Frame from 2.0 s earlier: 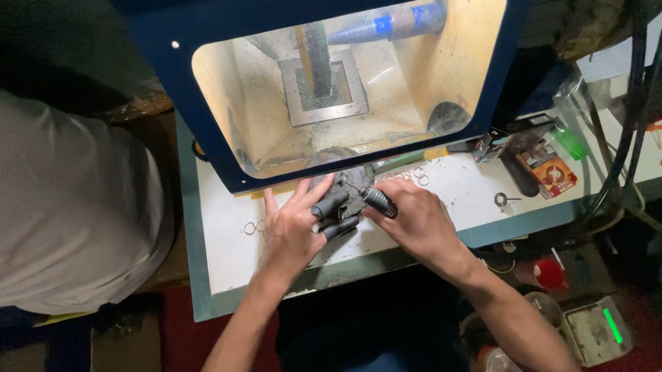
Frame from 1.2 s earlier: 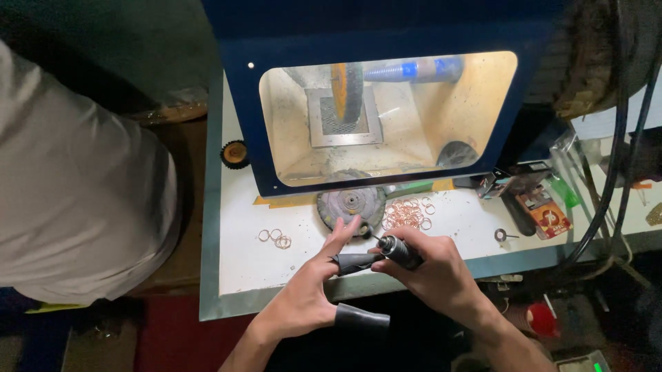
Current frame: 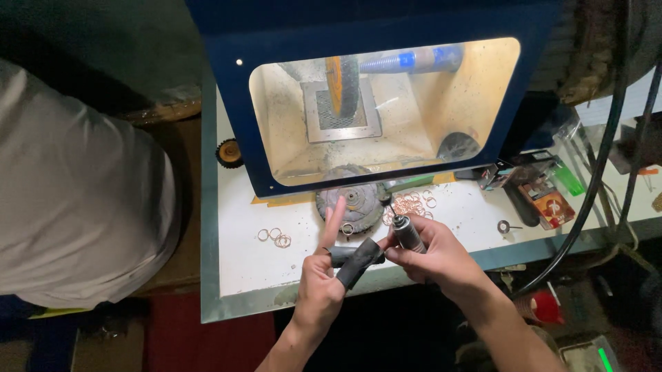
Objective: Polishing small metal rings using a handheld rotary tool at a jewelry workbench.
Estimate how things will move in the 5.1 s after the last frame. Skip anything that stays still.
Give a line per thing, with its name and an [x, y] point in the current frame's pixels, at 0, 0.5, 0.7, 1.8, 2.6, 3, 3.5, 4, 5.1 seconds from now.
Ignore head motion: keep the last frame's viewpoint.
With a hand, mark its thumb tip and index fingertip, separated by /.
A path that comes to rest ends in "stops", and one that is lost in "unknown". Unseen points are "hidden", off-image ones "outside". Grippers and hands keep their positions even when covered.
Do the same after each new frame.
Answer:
handheld rotary tool: [408, 235] [409, 238] [408, 241] [405, 241] [375, 236] [351, 220] [341, 224] [364, 212] [366, 217]
left hand: [353, 273]/[375, 234] [386, 306]/[385, 256] [386, 311]/[384, 278] [375, 288]/[381, 273] [329, 285]/[318, 243] [331, 279]/[304, 293] [334, 289]/[316, 266] [338, 278]/[316, 287] [354, 237]/[350, 228]
right hand: [385, 253]/[387, 246] [379, 266]/[379, 246] [380, 258]/[385, 248] [384, 252]/[391, 246] [359, 244]/[372, 226] [343, 231]/[354, 211] [343, 235]/[348, 215] [357, 217]/[365, 201] [359, 229]/[365, 182]

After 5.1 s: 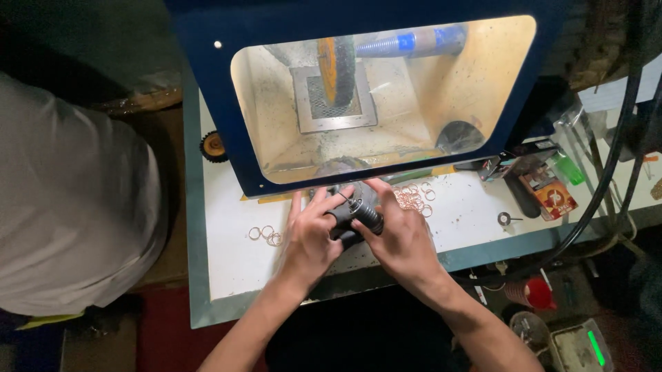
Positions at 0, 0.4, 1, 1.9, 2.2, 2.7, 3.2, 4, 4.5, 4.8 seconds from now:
handheld rotary tool: [365, 214] [388, 237] [413, 264] [413, 267] [426, 260] [429, 199] [416, 226] [383, 236] stops
left hand: [352, 234]/[348, 225] [342, 237]/[336, 237] [323, 241]/[320, 246] [341, 235]/[356, 217] [325, 238]/[331, 234] [326, 246]/[326, 254] [330, 247]/[352, 226] [346, 231]/[349, 224] [356, 232]/[358, 221] [354, 231]/[357, 222]
right hand: [358, 227]/[364, 177] [371, 245]/[382, 208] [399, 280]/[412, 266] [410, 276]/[413, 266] [420, 271]/[420, 251] [423, 207]/[430, 185] [408, 237]/[410, 207] [381, 247]/[378, 221] [385, 245]/[375, 220] [384, 242]/[374, 218]

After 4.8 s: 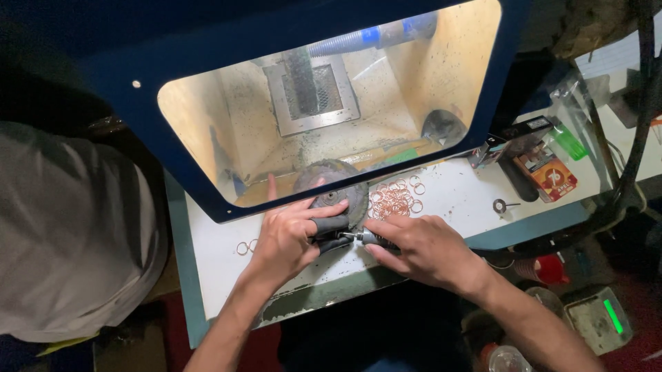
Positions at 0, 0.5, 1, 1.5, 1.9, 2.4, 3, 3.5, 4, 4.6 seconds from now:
handheld rotary tool: [371, 239] [372, 238] [372, 237] [373, 236] [374, 238] [375, 238] [389, 244] [378, 243] [373, 242] [417, 233]
left hand: [340, 239]/[341, 229] [337, 237]/[340, 231] [335, 238]/[341, 229] [339, 238]/[341, 230] [328, 235]/[338, 233] [328, 236]/[340, 232] [329, 236]/[339, 230] [333, 235]/[339, 230] [323, 237]/[335, 237] [320, 242]/[332, 243]
right hand: [371, 247]/[360, 222] [369, 247]/[359, 223] [370, 247]/[360, 223] [369, 246]/[359, 224] [369, 247]/[357, 225] [369, 249]/[358, 225] [384, 255]/[375, 226] [372, 255]/[365, 227] [370, 251]/[359, 225] [407, 244]/[403, 215]

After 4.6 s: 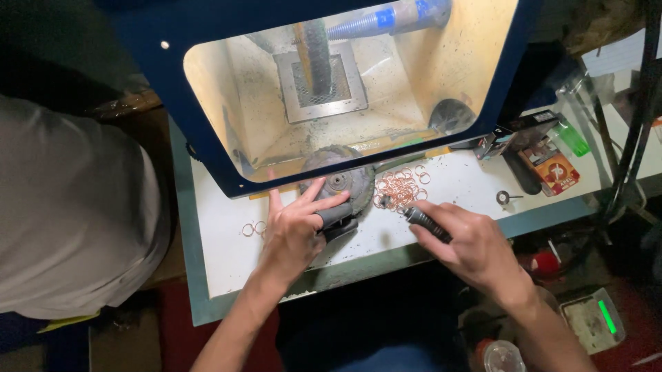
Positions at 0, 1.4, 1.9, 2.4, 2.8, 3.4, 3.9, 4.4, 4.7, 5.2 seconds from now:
handheld rotary tool: [422, 220] [375, 224] [355, 211] [416, 194] [419, 184] [414, 183] [378, 230] [375, 227] stops
left hand: [326, 226]/[338, 228] [323, 252]/[304, 259] [329, 226]/[333, 234] [324, 231]/[329, 230] [319, 231]/[330, 227] [331, 228]/[334, 225] [325, 225]/[334, 224] [328, 221]/[335, 224] [322, 223]/[333, 225] [322, 224]/[334, 225]
right hand: [411, 231]/[409, 202] [372, 234]/[369, 211] [347, 221]/[346, 200] [403, 201]/[414, 180] [414, 189]/[422, 176] [408, 190]/[417, 173] [375, 239]/[372, 213] [373, 237]/[366, 212] stops

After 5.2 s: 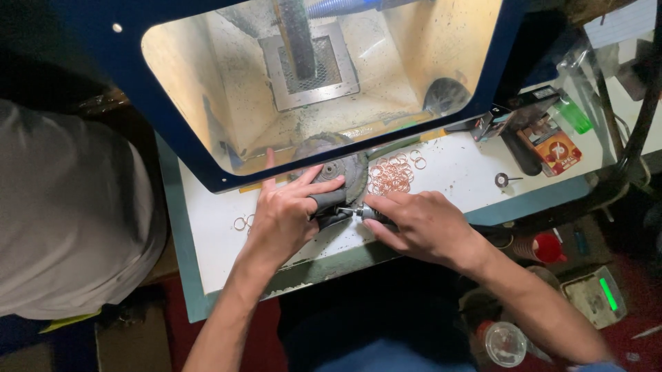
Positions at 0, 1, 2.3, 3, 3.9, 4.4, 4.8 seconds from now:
handheld rotary tool: [370, 213] [369, 213] [369, 213] [369, 214] [370, 213] [398, 219] [372, 216]
left hand: [316, 213]/[329, 214] [326, 212]/[334, 210] [324, 211]/[334, 210] [337, 213]/[336, 207] [327, 212]/[333, 211] [329, 211]/[334, 211] [332, 210]/[342, 212]
right hand: [371, 224]/[360, 199] [366, 222]/[359, 198] [367, 224]/[357, 200] [368, 225]/[359, 200] [368, 224]/[359, 198] [392, 231]/[384, 202] [369, 228]/[361, 199]

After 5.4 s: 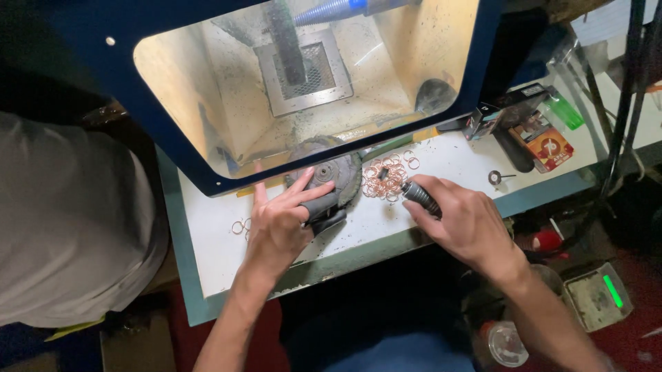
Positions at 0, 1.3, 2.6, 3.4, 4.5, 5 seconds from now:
handheld rotary tool: [420, 196] [349, 194] [400, 163] [374, 216] [361, 215] [362, 216]
left hand: [319, 217]/[326, 214] [329, 226]/[321, 232] [304, 227]/[312, 227] [313, 219]/[321, 213] [302, 219]/[316, 219] [302, 219]/[315, 221]
right hand: [406, 207]/[406, 179] [337, 213]/[339, 181] [393, 168]/[403, 156] [369, 222]/[367, 198] [361, 227]/[355, 201] [361, 226]/[357, 202]

